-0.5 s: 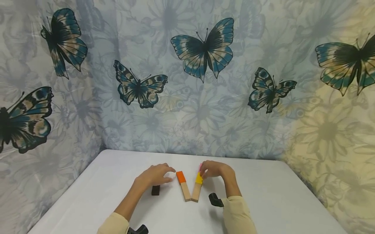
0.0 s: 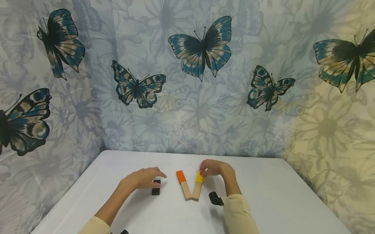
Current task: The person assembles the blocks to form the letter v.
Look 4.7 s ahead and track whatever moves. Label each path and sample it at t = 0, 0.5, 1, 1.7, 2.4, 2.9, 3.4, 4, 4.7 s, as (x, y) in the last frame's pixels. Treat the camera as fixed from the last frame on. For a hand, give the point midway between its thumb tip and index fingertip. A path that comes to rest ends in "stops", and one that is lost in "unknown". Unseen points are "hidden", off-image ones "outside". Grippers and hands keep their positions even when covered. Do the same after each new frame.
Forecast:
black wooden block: (156, 187) (157, 187) (156, 187) (159, 185) (175, 169) (177, 165) stops
left hand: (167, 185) (164, 191) (163, 194) (166, 191) (181, 172) (184, 167) (184, 171) stops

